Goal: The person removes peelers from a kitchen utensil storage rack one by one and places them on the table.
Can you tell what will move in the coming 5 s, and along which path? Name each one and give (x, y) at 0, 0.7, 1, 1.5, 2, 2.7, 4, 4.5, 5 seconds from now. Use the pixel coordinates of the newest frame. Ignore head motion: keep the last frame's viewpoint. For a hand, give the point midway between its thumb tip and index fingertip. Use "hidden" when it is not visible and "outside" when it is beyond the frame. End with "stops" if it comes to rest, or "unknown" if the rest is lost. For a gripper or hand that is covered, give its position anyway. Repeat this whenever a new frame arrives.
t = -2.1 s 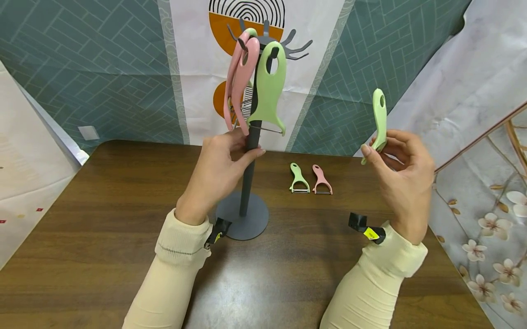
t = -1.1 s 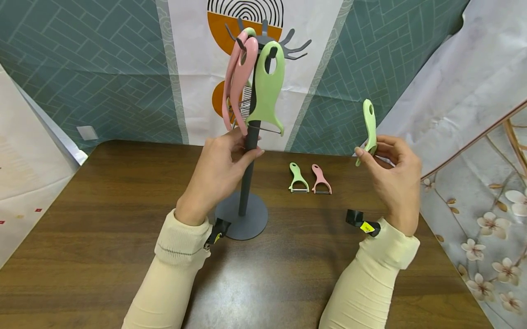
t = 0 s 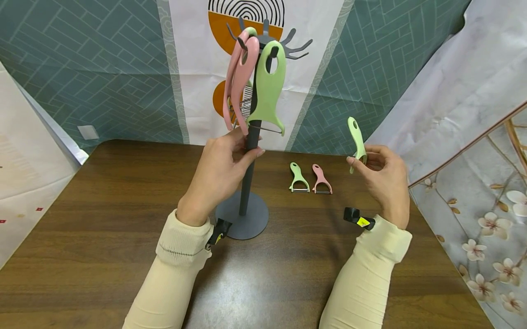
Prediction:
light green peeler: (358, 144) (359, 151) (359, 152) (358, 155) (356, 157) (354, 160) (350, 163) (354, 163) (350, 167)
right hand: (352, 154) (353, 160) (354, 161) (353, 163) (350, 165) (348, 166) (346, 171) (351, 170) (348, 174)

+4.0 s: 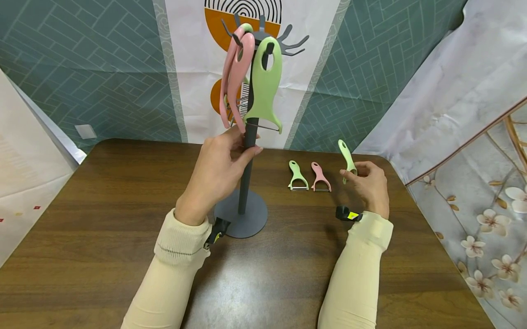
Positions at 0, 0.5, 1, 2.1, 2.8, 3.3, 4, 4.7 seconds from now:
light green peeler: (349, 161) (353, 161) (349, 165) (347, 170) (344, 173) (343, 175) stops
right hand: (345, 168) (350, 168) (347, 172) (344, 177) (340, 179) stops

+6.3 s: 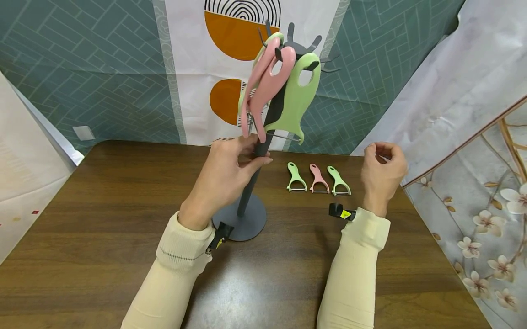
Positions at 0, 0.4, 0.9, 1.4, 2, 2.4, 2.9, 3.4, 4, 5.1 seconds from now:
light green peeler: (298, 99) (308, 101) (320, 106) (328, 109) (338, 112) (343, 114) (345, 113) (349, 118) (357, 121) (361, 119)
gray utensil rack with hooks: (261, 151) (264, 153) (268, 155) (270, 157) (273, 159) (275, 161) (275, 162) stops
left hand: (269, 156) (271, 159) (274, 162) (276, 166) (278, 167) (280, 168) (282, 168) stops
right hand: (372, 145) (375, 139) (375, 134) (371, 131) (365, 127) (357, 126) (350, 125) (347, 124) (346, 121) (341, 122)

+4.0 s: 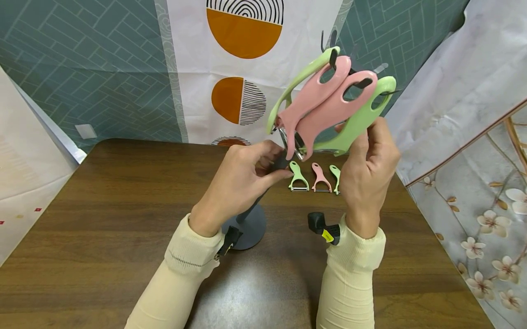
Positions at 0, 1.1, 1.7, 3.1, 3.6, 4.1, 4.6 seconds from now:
light green peeler: (361, 120) (366, 118) (366, 115) (362, 111) (366, 103) (368, 97) (370, 93)
gray utensil rack with hooks: (281, 163) (282, 162) (282, 162) (276, 158) (273, 156) stops
left hand: (286, 171) (286, 169) (287, 170) (281, 166) (278, 162) stops
right hand: (350, 120) (345, 121) (327, 120) (345, 127) (366, 119) stops

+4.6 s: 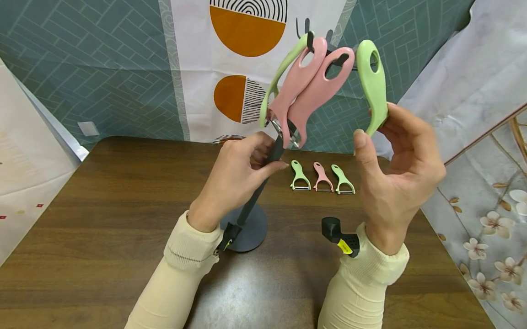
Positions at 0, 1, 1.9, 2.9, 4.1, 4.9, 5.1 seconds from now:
light green peeler: (375, 91) (386, 91) (386, 90) (373, 97) (383, 101) (386, 102) (388, 101)
right hand: (369, 118) (380, 118) (378, 118) (369, 118) (381, 120) (389, 123) (389, 123)

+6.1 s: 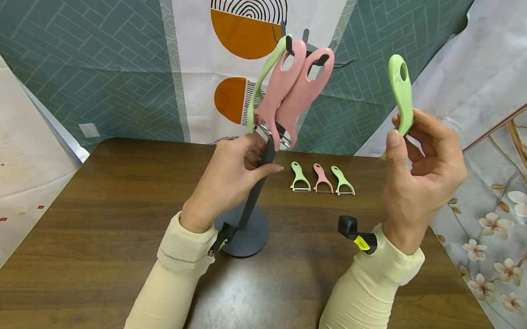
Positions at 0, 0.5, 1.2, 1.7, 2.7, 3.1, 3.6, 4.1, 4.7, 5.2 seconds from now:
light green peeler: (403, 101) (399, 109) (406, 110) (405, 114) (405, 121) (399, 126) (396, 132) (394, 137) (395, 140) (393, 143)
gray utensil rack with hooks: (268, 155) (266, 154) (263, 154) (259, 148) stops
left hand: (274, 164) (271, 165) (269, 159) (266, 153) stops
right hand: (402, 122) (398, 127) (403, 127) (405, 129) (403, 133) (396, 137) (394, 141) (392, 144) (391, 146) (390, 148)

